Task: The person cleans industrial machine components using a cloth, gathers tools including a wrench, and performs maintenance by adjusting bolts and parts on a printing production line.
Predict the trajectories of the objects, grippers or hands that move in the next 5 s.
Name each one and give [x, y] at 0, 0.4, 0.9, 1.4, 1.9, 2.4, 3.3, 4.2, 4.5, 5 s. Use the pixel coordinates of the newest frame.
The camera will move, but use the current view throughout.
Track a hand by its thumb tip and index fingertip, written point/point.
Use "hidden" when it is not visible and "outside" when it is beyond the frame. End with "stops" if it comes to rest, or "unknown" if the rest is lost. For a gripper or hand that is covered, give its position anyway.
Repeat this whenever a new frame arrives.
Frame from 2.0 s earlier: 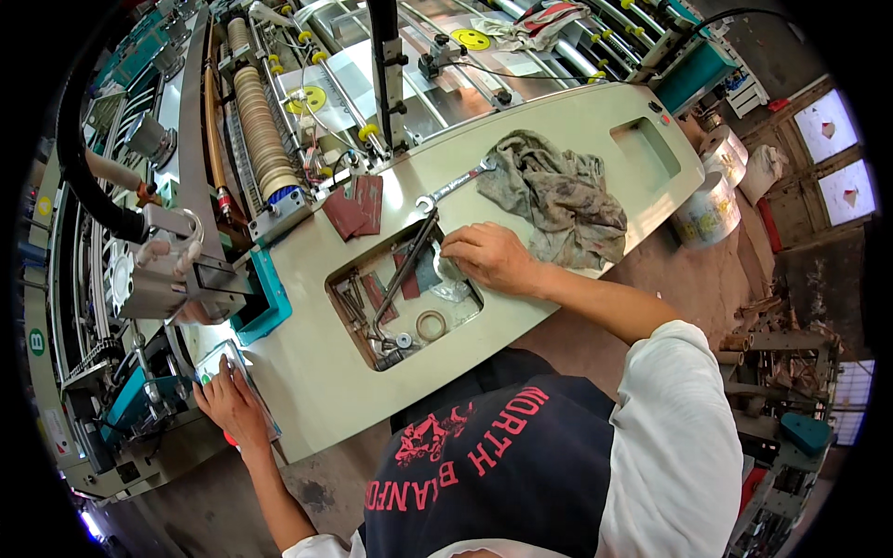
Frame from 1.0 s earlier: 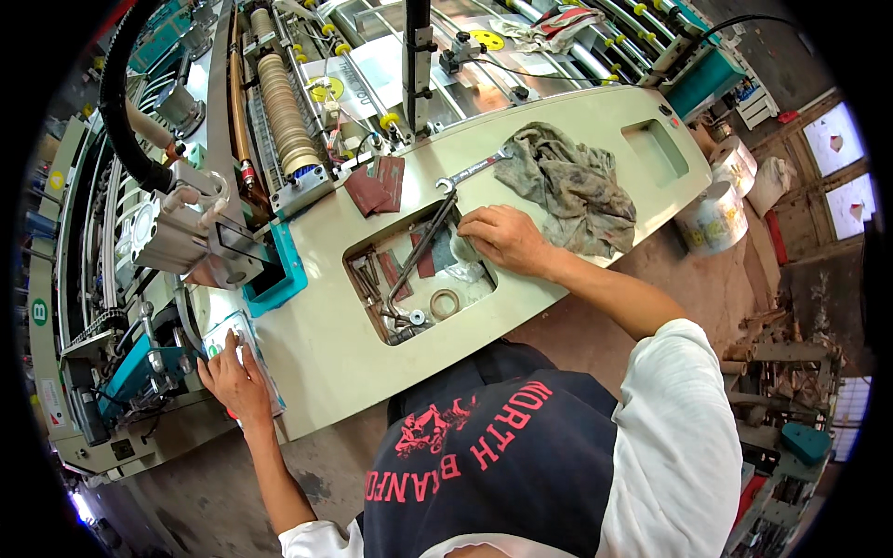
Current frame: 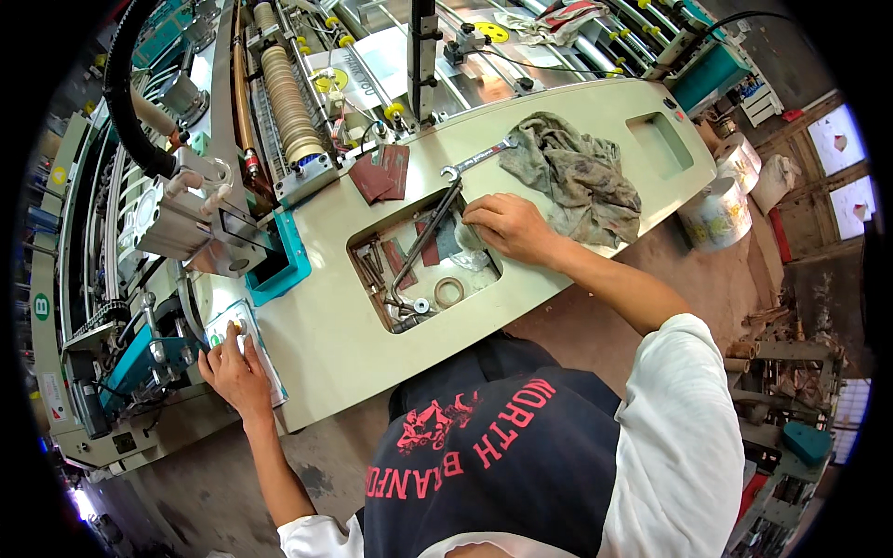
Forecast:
left hand: [244, 340]/[229, 322] [244, 340]/[230, 323] [246, 342]/[230, 324] [263, 339]/[230, 321] [245, 324]/[217, 311] [260, 328]/[222, 319] [274, 332]/[244, 322] [284, 361]/[243, 344] [279, 359]/[239, 346] [281, 364]/[243, 351]
right hand: [480, 228]/[472, 221] [478, 228]/[472, 220] [477, 226]/[470, 220] [477, 224]/[470, 219] [470, 209]/[462, 202] [476, 211]/[468, 204] [482, 212]/[473, 207] [497, 218]/[489, 214] stops

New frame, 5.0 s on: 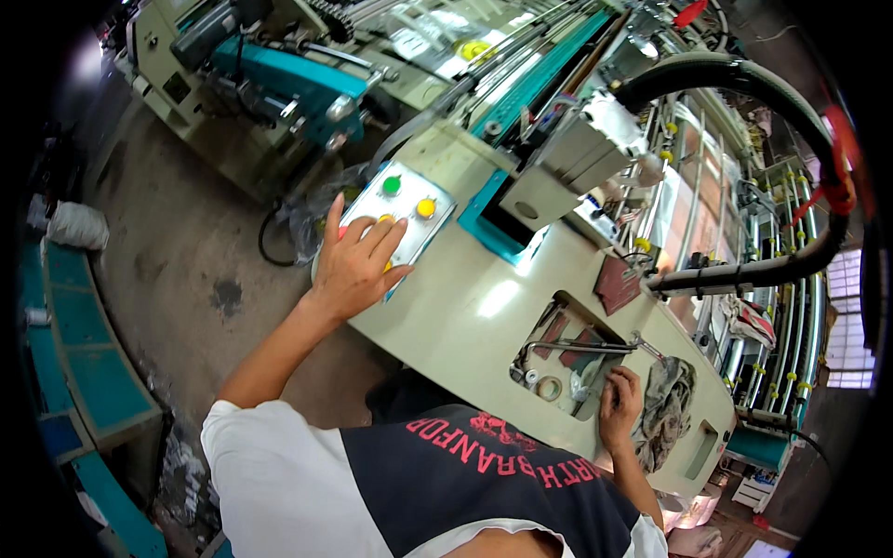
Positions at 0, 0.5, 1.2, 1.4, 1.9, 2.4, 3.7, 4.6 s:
left hand: [407, 269]/[401, 222] [424, 258]/[420, 207] [379, 206]/[382, 172] [383, 203]/[384, 170] [377, 203]/[380, 170] [369, 206]/[370, 171] [364, 255]/[355, 217] [339, 264]/[330, 230]
right hand: [607, 386]/[608, 378] [610, 387]/[609, 377] [591, 382]/[598, 373] [589, 383]/[596, 374] [588, 379]/[593, 373] [586, 383]/[593, 375] [594, 388]/[599, 379] [594, 388]/[599, 380]

